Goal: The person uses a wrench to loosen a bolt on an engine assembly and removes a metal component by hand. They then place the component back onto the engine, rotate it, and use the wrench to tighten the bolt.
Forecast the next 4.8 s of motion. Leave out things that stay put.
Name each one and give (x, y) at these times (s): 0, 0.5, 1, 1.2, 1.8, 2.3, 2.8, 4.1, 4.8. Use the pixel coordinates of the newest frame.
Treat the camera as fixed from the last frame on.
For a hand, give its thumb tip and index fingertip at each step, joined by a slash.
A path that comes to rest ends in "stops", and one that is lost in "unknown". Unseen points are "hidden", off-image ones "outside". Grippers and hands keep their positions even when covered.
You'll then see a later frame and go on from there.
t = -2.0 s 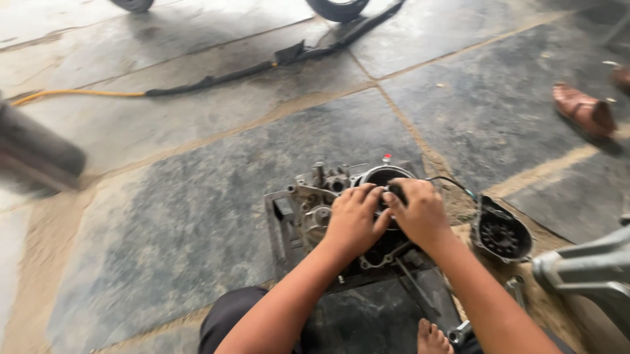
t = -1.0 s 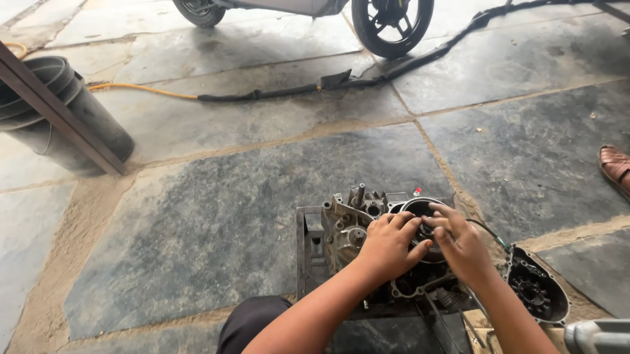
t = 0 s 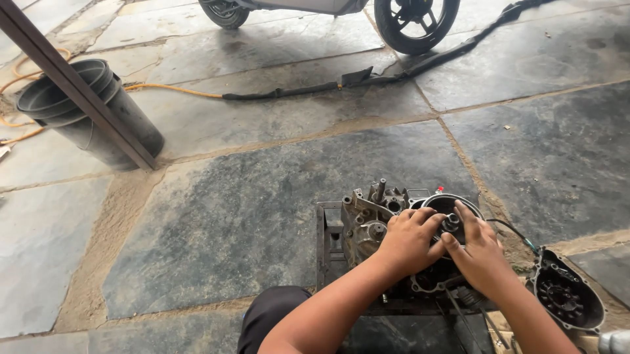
round metal flywheel rotor: (449, 220) (446, 220) (446, 220) (446, 222) (448, 224) (450, 221) (451, 219) (434, 211) (447, 220)
left hand: (446, 241)/(439, 214) (448, 241)/(439, 214) (447, 240)/(439, 213) (447, 240)/(439, 214) (448, 242)/(442, 214) (448, 240)/(442, 211) (450, 237)/(451, 213) (445, 232)/(444, 201) (444, 262)/(435, 207)
right hand: (443, 236)/(458, 203) (460, 232)/(470, 199) (459, 236)/(470, 204) (465, 223)/(475, 198) (461, 227)/(476, 202) (456, 229)/(471, 207) (450, 230)/(465, 213) (444, 215)/(454, 190) (484, 225)/(474, 197)

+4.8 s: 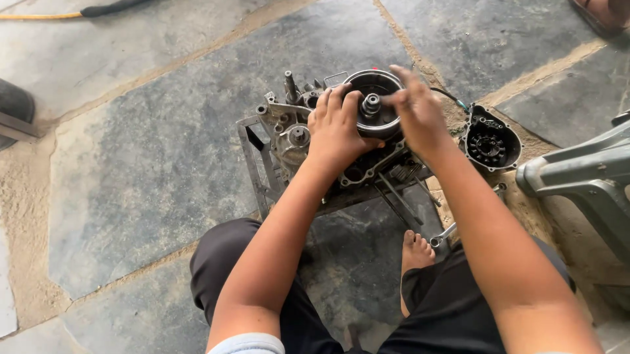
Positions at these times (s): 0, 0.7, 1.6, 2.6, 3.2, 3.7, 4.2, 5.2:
small steel flywheel nut: (371, 104) (368, 102) (368, 104) (373, 103) (370, 103) (371, 99) (372, 95) (383, 91)
left hand: (379, 147)/(357, 91) (378, 145)/(359, 97) (378, 145)/(357, 91) (380, 143)/(360, 95) (379, 142)/(361, 97) (375, 143)/(356, 96) (368, 134)/(362, 101) (363, 114)/(365, 109)
right hand: (403, 94)/(394, 66) (408, 91)/(391, 79) (426, 77)/(404, 86) (410, 65)/(392, 87) (393, 73)/(386, 98) (372, 105)/(363, 95) (376, 103)/(380, 89) (378, 92)/(394, 80)

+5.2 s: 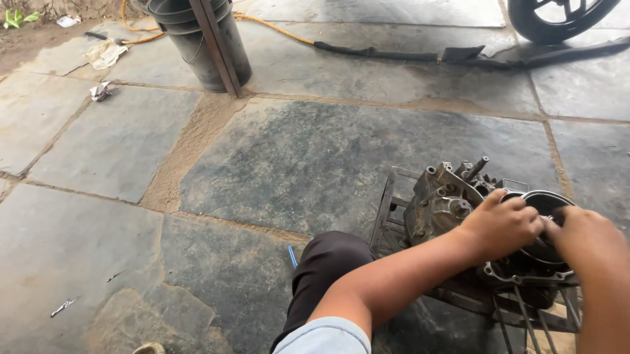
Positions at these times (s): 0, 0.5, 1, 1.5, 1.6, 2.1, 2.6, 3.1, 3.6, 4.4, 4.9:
round metal flywheel rotor: (546, 222) (546, 222) (543, 223) (544, 226) (543, 226) (552, 227) (564, 227) (561, 228) (554, 229) (556, 226) (554, 239)
small steel flywheel nut: (546, 221) (546, 221) (548, 223) (550, 225) (548, 227) hidden hidden hidden hidden (547, 228) (551, 239)
left hand: (526, 230)/(529, 228) (526, 240)/(529, 223) (526, 241)/(529, 223) (525, 241)/(532, 226) (526, 242)/(534, 226) (530, 238)/(538, 226) (539, 241)/(554, 222) (537, 251)/(533, 201) (535, 250)/(527, 204) (516, 255)/(534, 202) (547, 285)/(558, 225)
right hand: (542, 219)/(564, 219) (540, 220)/(560, 215) (542, 229)/(561, 220) (545, 229)/(566, 215) (548, 228)/(565, 220) (547, 227)/(572, 229) (553, 221)/(564, 233) (564, 215)/(575, 223) (549, 218)/(570, 238) (565, 221)/(585, 203) (557, 245)/(569, 204)

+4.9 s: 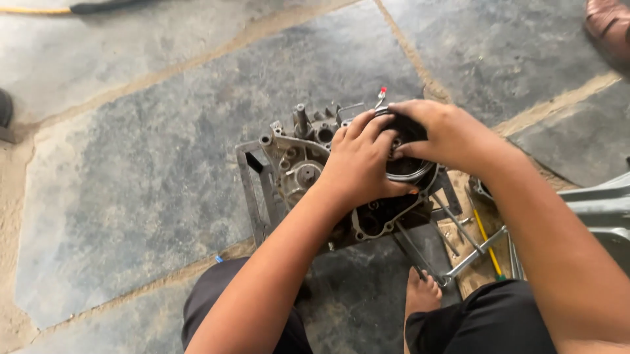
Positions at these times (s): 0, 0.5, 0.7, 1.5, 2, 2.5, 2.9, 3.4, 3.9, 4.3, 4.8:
round metal flywheel rotor: (399, 146) (389, 138) (386, 137) (391, 132) (379, 134) (383, 133) (376, 135) (384, 130) stops
left hand: (409, 194)/(396, 130) (405, 187)/(393, 123) (408, 180)/(380, 124) (415, 176)/(385, 122) (411, 172)/(386, 126) (411, 173)/(381, 131) (407, 176)/(385, 121) (414, 169)/(380, 127) (415, 161)/(389, 118) (419, 156)/(388, 118) (422, 155)/(387, 119)
right hand: (403, 150)/(397, 101) (393, 140)/(391, 96) (397, 145)/(383, 100) (391, 145)/(383, 90) (388, 144)/(379, 93) (394, 144)/(383, 93) (401, 129)/(387, 91) (390, 129)/(392, 91) (402, 133)/(390, 103) (403, 122)/(392, 105) (398, 133)/(394, 106)

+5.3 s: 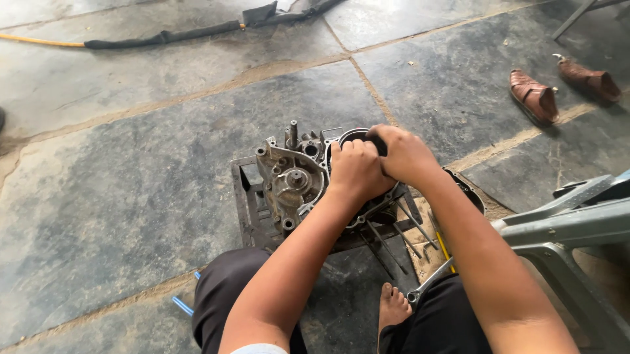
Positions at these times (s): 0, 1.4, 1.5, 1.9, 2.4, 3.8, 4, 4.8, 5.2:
left hand: (390, 173)/(368, 152) (395, 169)/(382, 159) unknown

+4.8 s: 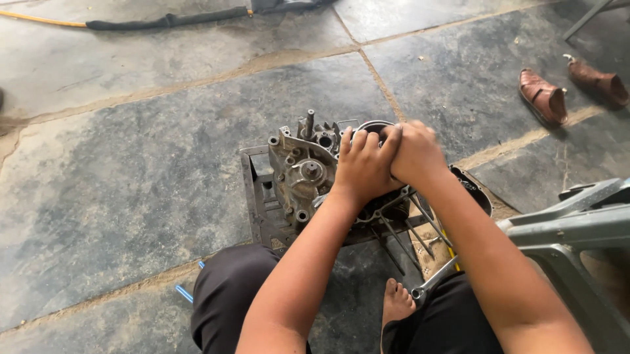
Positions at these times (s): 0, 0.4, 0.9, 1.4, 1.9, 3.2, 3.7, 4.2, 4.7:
round metal flywheel rotor: (376, 148) (379, 150) (370, 151) (380, 153) (381, 154) (387, 148) (387, 144) stops
left hand: (405, 173)/(399, 125) (404, 175)/(393, 127) (395, 183)/(385, 124) (405, 182)/(396, 126) (409, 187)/(406, 126) (391, 186)/(393, 137) (390, 181)/(392, 135) (387, 181)/(386, 135) (387, 178)/(383, 135)
right hand: (391, 148)/(389, 140) (391, 154)/(391, 148) (383, 149)/(386, 147) (388, 149)/(390, 139) (385, 141)/(386, 133) (393, 139)/(391, 130) (397, 137)/(404, 128) (391, 138)/(402, 127) (389, 137)/(391, 122)

